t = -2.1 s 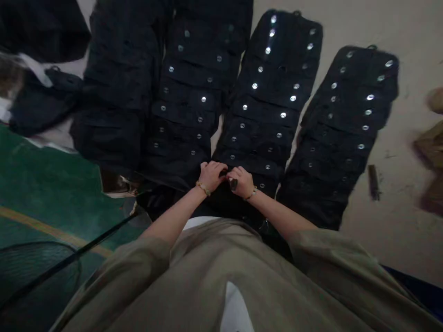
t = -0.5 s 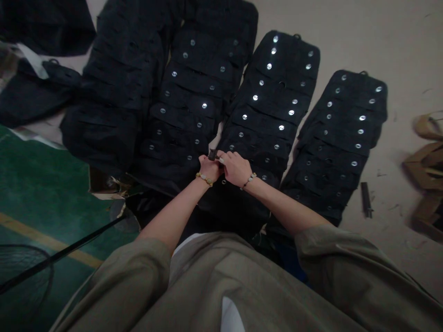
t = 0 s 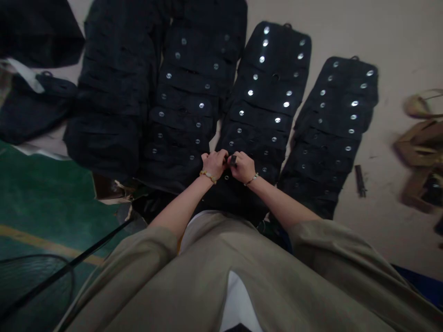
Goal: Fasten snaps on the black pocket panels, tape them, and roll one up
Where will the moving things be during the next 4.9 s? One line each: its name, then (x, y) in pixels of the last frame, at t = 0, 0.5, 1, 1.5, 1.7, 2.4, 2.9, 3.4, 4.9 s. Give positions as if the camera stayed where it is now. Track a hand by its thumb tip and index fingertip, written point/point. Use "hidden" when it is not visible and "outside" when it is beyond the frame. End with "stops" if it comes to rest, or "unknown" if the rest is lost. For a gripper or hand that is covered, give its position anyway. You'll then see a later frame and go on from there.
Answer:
white-handled snap tool with pronged metal head: (233, 161) (287, 185) (285, 173) (273, 166) (257, 163) (277, 170) (275, 176) (290, 154) (291, 154)
left hand: (227, 162)/(226, 158) (263, 173)/(262, 170) (263, 172)/(263, 171) (261, 171)/(261, 168) (260, 171)/(260, 166) (261, 173)/(261, 166) (262, 169)/(264, 167) (266, 155)/(265, 155) (245, 152)/(246, 148)
right hand: (230, 163)/(228, 164) (268, 180)/(268, 179) (272, 172)/(272, 172) (266, 171)/(264, 170) (265, 172)/(259, 167) (269, 171)/(268, 171) (268, 172)/(265, 174) (275, 153)/(275, 154) (278, 152)/(277, 151)

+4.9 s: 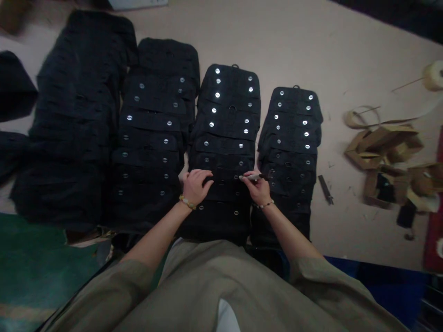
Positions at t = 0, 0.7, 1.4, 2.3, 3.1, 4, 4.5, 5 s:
white-handled snap tool with pronged metal head: (255, 178) (251, 180) (225, 174) (197, 166) (208, 181) (222, 153) (204, 151) (213, 162)
left hand: (213, 181)/(214, 176) (200, 176)/(203, 172) (202, 174)/(203, 172) (199, 174)/(198, 170) (199, 175)/(201, 173) (207, 161)/(208, 157) (207, 159)/(205, 157) (205, 161)/(203, 156)
right hand: (243, 177)/(243, 176) (238, 177)/(239, 178) (216, 175)/(216, 174) (196, 172)/(195, 170) (203, 177)/(201, 178) (208, 157)/(208, 158) (202, 158)/(201, 156) (208, 162)/(207, 163)

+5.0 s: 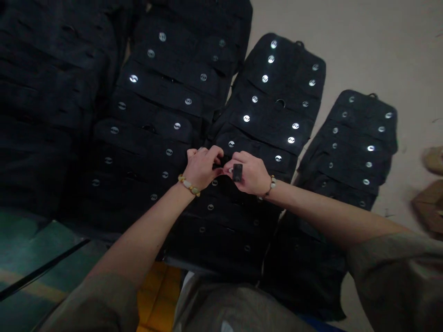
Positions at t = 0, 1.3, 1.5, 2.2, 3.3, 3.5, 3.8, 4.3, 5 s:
white-handled snap tool with pronged metal head: (235, 172) (292, 189) (287, 183) (312, 203) (337, 175) (324, 159) (320, 156) (319, 155) (283, 151)
left hand: (222, 167)/(221, 159) (266, 182)/(269, 181) (265, 182)/(267, 181) (269, 185)/(267, 180) (280, 164)/(281, 162) (279, 160)/(277, 160) (279, 160)/(275, 161) (278, 159)/(276, 161) (270, 158)/(271, 155)
right hand: (227, 170)/(226, 172) (278, 185)/(275, 186) (277, 184)/(273, 184) (288, 191)/(285, 190) (302, 176)/(305, 173) (297, 163)/(301, 161) (293, 159)/(296, 158) (290, 159)/(295, 157) (278, 155)/(276, 153)

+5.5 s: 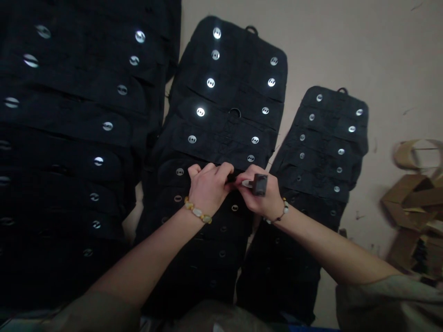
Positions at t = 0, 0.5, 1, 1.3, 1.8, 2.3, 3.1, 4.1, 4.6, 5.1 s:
white-handled snap tool with pronged metal head: (254, 184) (244, 181) (206, 170) (199, 169) (166, 165) (195, 177) (215, 125) (210, 139) (295, 157) (298, 155)
left hand: (231, 179)/(232, 177) (177, 171)/(182, 168) (176, 168)/(181, 168) (176, 169)/(177, 162) (172, 167)/(172, 162) (172, 155)/(181, 153) (190, 136)/(194, 137) (191, 139)/(194, 138) (253, 157)/(253, 157) (254, 156)/(252, 158)
right hand: (240, 183)/(237, 185) (216, 193)/(219, 184) (182, 175)/(177, 173) (177, 171)/(172, 172) (170, 170)/(164, 170) (180, 171)/(176, 174) (192, 134)/(190, 134) (201, 141)/(197, 142) (268, 159)/(268, 157) (266, 156)/(265, 156)

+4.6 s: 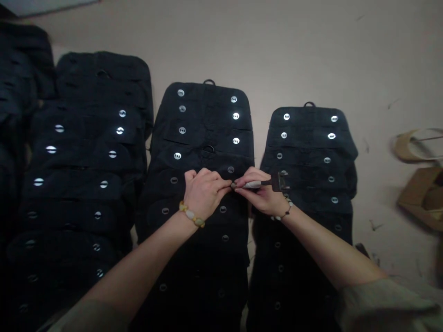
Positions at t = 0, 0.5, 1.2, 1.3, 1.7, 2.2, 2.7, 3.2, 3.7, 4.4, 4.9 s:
white-handled snap tool with pronged metal head: (262, 184) (264, 181) (224, 177) (219, 174) (224, 184) (270, 172) (263, 162) (236, 154) (231, 162) (155, 192) (141, 142)
left hand: (229, 186)/(231, 185) (229, 185)/(230, 186) (221, 186)/(221, 182) (220, 187)/(221, 182) (223, 186)/(221, 181) (229, 171)/(232, 171) (230, 170)/(230, 171) (224, 171)/(223, 166) (223, 171)/(224, 165) (174, 190)/(182, 184) (165, 148)/(159, 144)
right hand: (237, 189)/(237, 188) (236, 186)/(235, 186) (224, 185)/(220, 183) (224, 185)/(217, 181) (229, 187)/(224, 187) (238, 178)/(238, 178) (238, 169)/(238, 170) (227, 167)/(226, 166) (229, 170)/(226, 172) (189, 209)/(177, 183) (177, 156)/(179, 154)

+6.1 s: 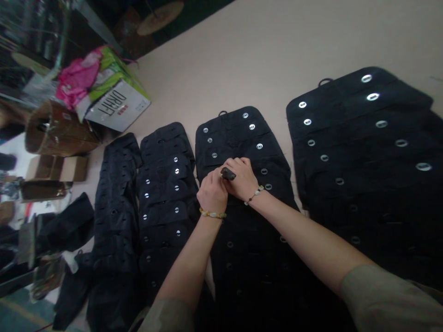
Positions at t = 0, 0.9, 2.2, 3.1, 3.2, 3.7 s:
white-handled snap tool with pronged metal head: (226, 174) (240, 165) (218, 166) (282, 127) (285, 128) (258, 131)
left hand: (220, 176)/(220, 170) (216, 182)/(215, 175) (215, 176)/(212, 169) (259, 149)/(259, 149) (260, 149)/(259, 150) (256, 150)/(254, 143)
right hand: (222, 175)/(222, 174) (226, 173)/(221, 169) (211, 175)/(211, 176) (263, 144)/(265, 142) (264, 143)/(266, 142) (257, 144)/(254, 146)

